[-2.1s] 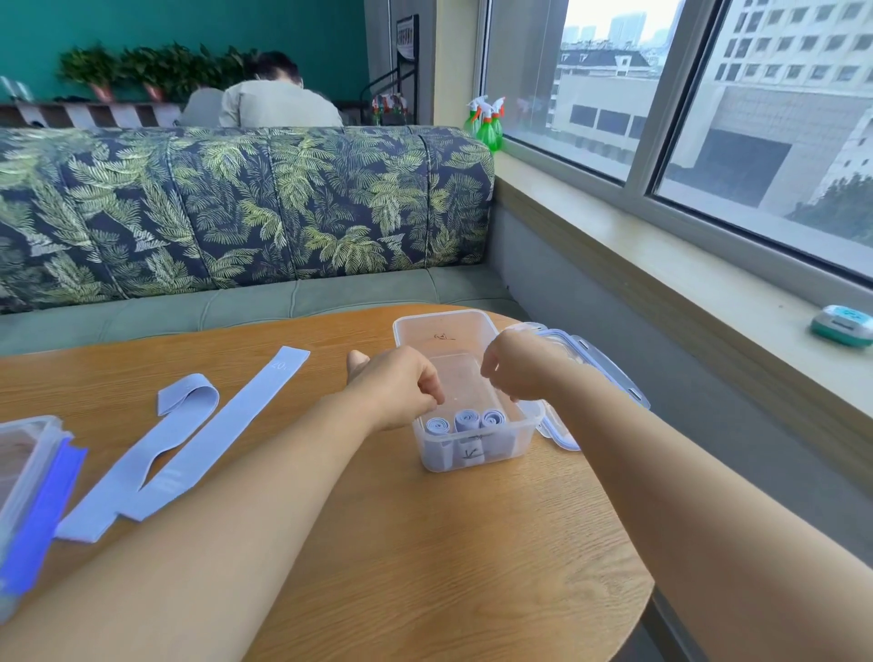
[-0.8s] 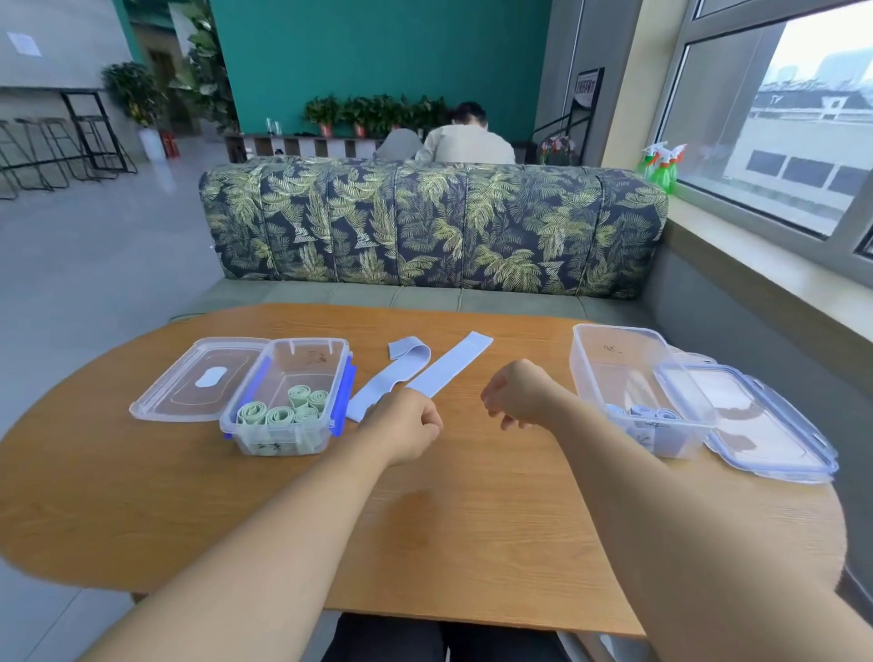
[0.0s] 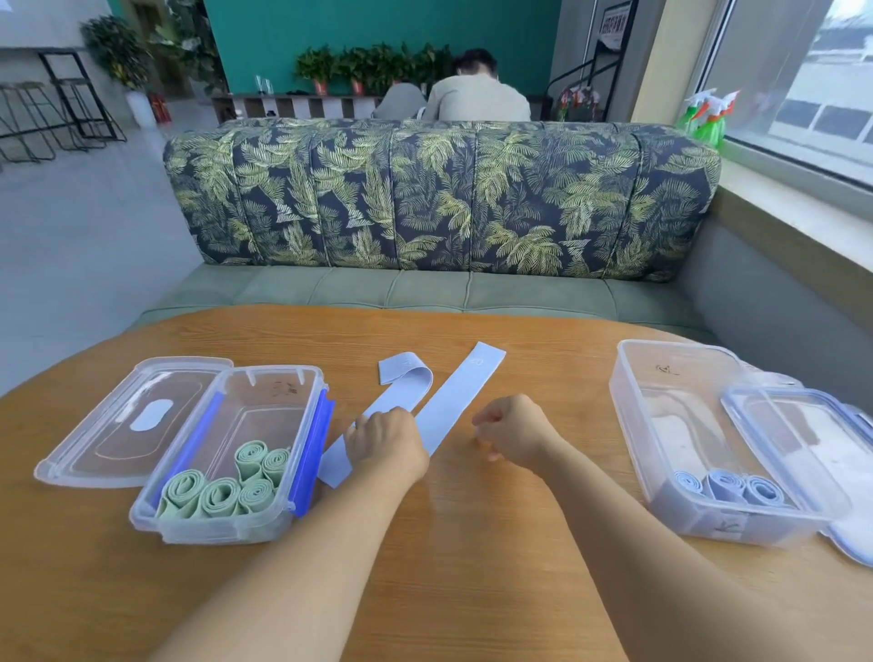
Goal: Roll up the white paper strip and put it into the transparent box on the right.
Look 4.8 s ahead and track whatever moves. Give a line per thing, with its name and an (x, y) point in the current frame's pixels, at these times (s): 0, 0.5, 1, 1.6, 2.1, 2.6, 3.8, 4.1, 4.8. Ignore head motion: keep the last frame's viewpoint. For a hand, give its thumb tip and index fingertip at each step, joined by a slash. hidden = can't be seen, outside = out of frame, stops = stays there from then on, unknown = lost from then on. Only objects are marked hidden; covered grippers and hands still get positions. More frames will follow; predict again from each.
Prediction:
white paper strip: (443, 410) (447, 414) (485, 482) (509, 482) (523, 502) (511, 504) (513, 524) (521, 538) (522, 548)
left hand: (410, 445)/(400, 431) (435, 445)/(440, 432) (466, 466)/(499, 464) (482, 388)/(507, 426) (515, 457)/(536, 454) (483, 462)/(492, 451) (480, 542)/(476, 506) (489, 579)/(505, 560) (526, 658)/(529, 650)
right hand: (488, 434)/(475, 429) (469, 395)/(475, 423) (487, 468)/(484, 468) (529, 439)/(527, 415) (532, 416)/(517, 424) (530, 440)/(514, 426) (555, 558)/(543, 526) (587, 605)/(569, 577) (554, 657)/(538, 636)

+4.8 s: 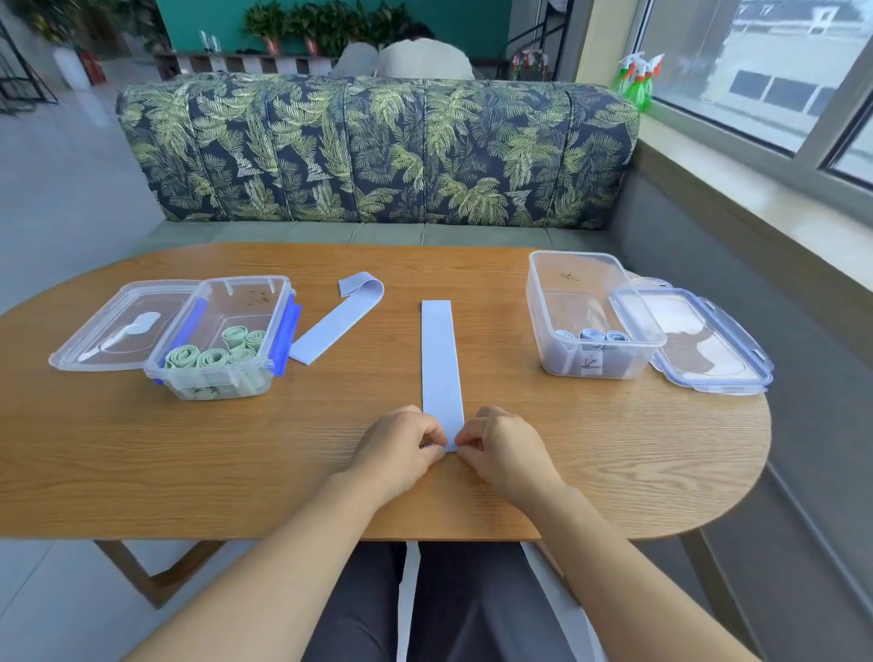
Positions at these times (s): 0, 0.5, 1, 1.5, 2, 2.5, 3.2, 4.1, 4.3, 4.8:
left hand: (444, 443)/(446, 440) (443, 439)/(446, 445) (445, 432)/(446, 436) (445, 433)/(446, 445) (444, 430)/(443, 440) (430, 455)/(443, 453) (445, 451)/(446, 453) (440, 437)/(439, 444) (441, 423)/(435, 440) (433, 429)/(421, 423)
right hand: (462, 440)/(454, 435) (464, 437)/(456, 436) (468, 433)/(459, 437) (467, 443)/(476, 449) (466, 446)/(480, 448) (467, 443)/(482, 450) (464, 445)/(458, 449) (465, 440)/(461, 446) (466, 441)/(468, 446) (464, 441)/(473, 438)

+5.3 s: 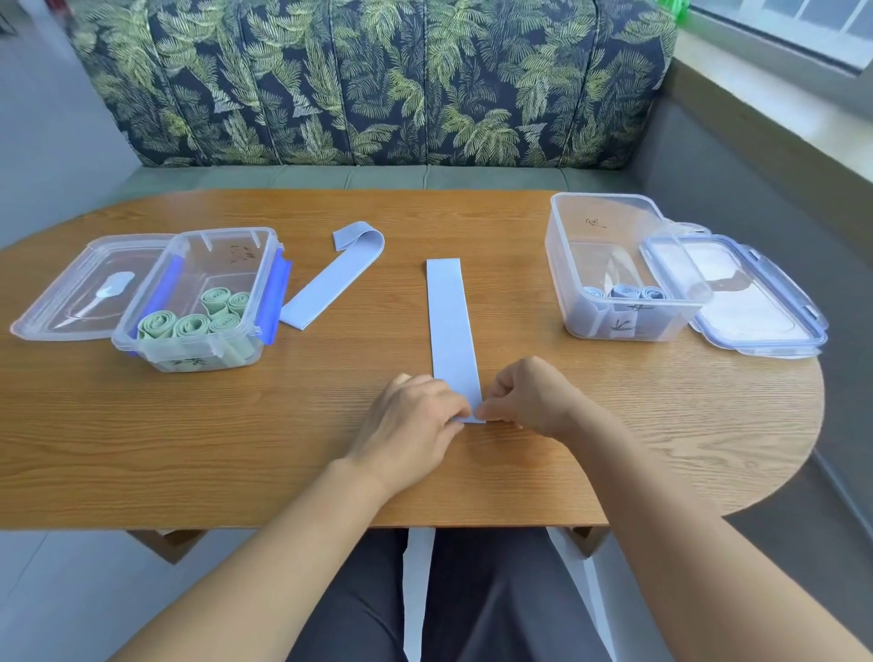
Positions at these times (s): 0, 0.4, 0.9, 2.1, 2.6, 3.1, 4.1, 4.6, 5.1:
left hand: (459, 421)/(464, 416) (463, 415)/(470, 413) (453, 402)/(460, 402) (456, 410)/(465, 401) (454, 381)/(447, 391) (450, 364)/(444, 383) (435, 387)/(428, 375) (438, 388)/(441, 403) (434, 385)/(433, 407)
right hand: (480, 416)/(507, 410) (476, 423)/(470, 414) (480, 402)/(473, 407) (478, 410)/(474, 403) (479, 392)/(477, 392) (485, 386)/(488, 389) (477, 379)/(484, 394) (476, 388)/(486, 409) (475, 379)/(488, 407)

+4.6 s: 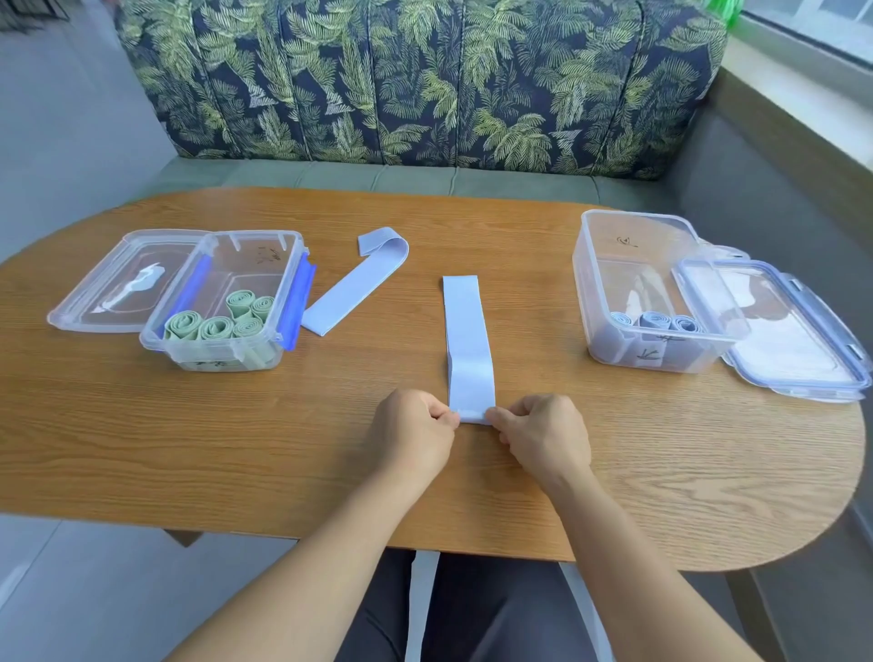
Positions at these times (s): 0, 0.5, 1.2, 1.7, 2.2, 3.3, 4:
white paper strip: (468, 352) (470, 354) (469, 348) (470, 349) (470, 342) (470, 334) (488, 408)
left hand: (454, 408)/(455, 423) (450, 403)/(448, 427) (447, 388)/(433, 415) (442, 399)/(453, 419) (453, 378)/(443, 404) (451, 364)/(453, 385) (472, 444)/(471, 476)
right hand: (493, 409)/(501, 432) (492, 400)/(503, 430) (494, 383)/(502, 419) (491, 396)/(497, 414) (490, 374)/(499, 406) (489, 365)/(499, 392) (520, 435)/(528, 474)

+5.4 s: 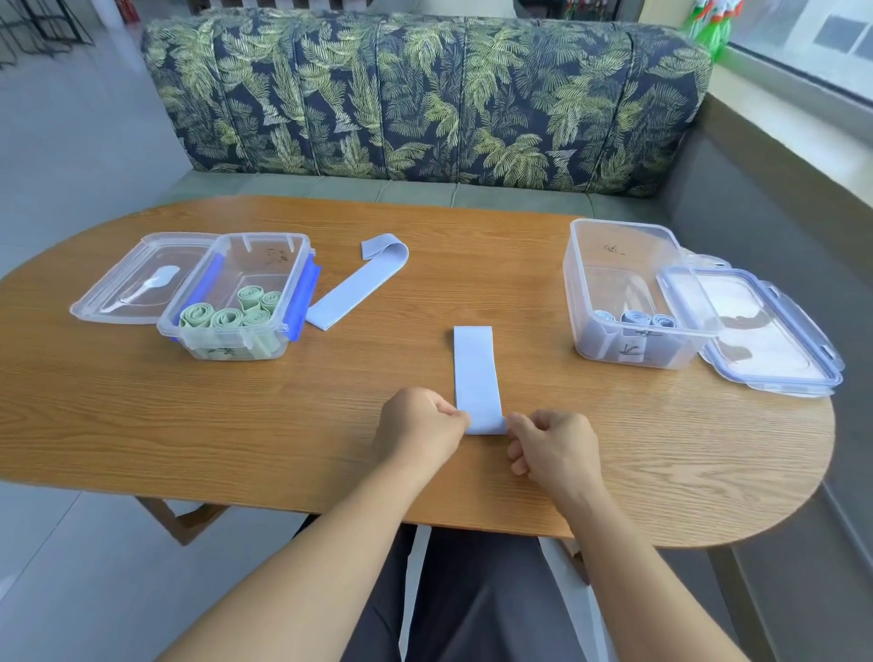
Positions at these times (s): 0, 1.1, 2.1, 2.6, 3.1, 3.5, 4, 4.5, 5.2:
white paper strip: (477, 384) (476, 375) (475, 401) (475, 393) (473, 389) (474, 385) (475, 383) (483, 401) (485, 398)
left hand: (462, 413)/(461, 422) (461, 405)/(457, 403) (456, 422)/(452, 440) (459, 403)/(449, 428) (433, 396)/(440, 420) (453, 415)/(447, 404) (464, 397)/(462, 412) (466, 411)/(458, 408) (469, 393)/(459, 401)
right hand: (515, 416)/(511, 440) (500, 399)/(506, 426) (501, 417)/(508, 451) (496, 412)/(503, 436) (490, 400)/(503, 426) (490, 386)/(506, 420) (502, 390)/(504, 415) (504, 420)/(502, 437) (503, 405)/(507, 435)

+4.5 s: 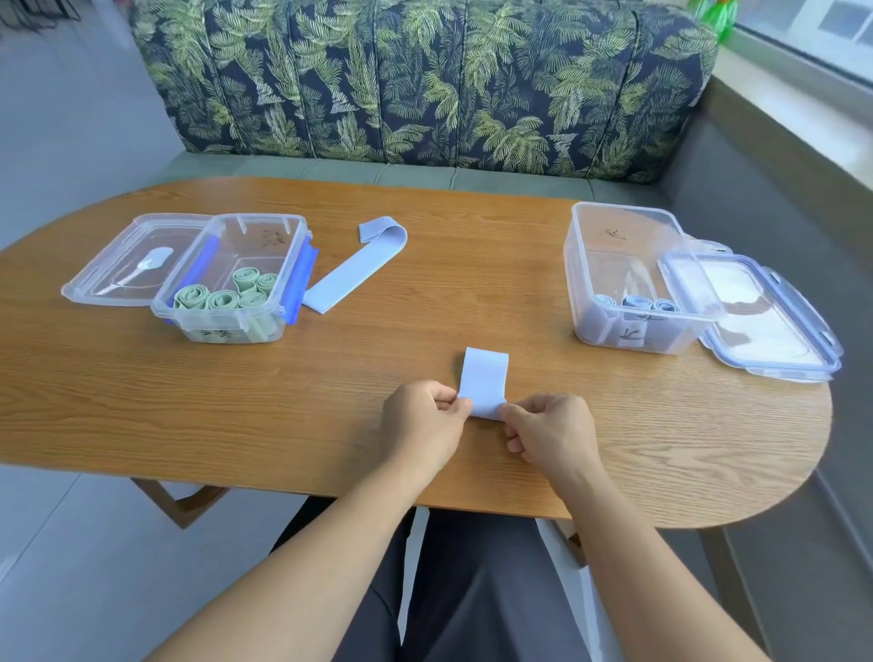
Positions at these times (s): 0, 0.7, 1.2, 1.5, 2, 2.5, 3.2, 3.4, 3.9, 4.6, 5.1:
white paper strip: (483, 385) (485, 382) (486, 378) (486, 376) (488, 373) (489, 367) (488, 359) (491, 358) (496, 358) (509, 335) (529, 310)
left hand: (466, 394)/(458, 391) (469, 376)/(459, 385) (469, 368)/(457, 369) (464, 376)/(463, 372) (466, 367)/(465, 377) (473, 348)/(463, 358) (476, 347)/(461, 338) (479, 340)/(466, 336) (494, 349)/(483, 336) (510, 343)/(513, 334) (561, 318)/(550, 308)
right hand: (503, 404)/(502, 420) (503, 389)/(506, 419) (504, 376)/(507, 409) (507, 373)/(509, 407) (506, 386)/(503, 402) (505, 371)/(503, 392) (509, 348)/(507, 374) (508, 353)/(512, 366) (508, 354)/(508, 354) (523, 339)/(528, 317) (550, 319)/(543, 310)

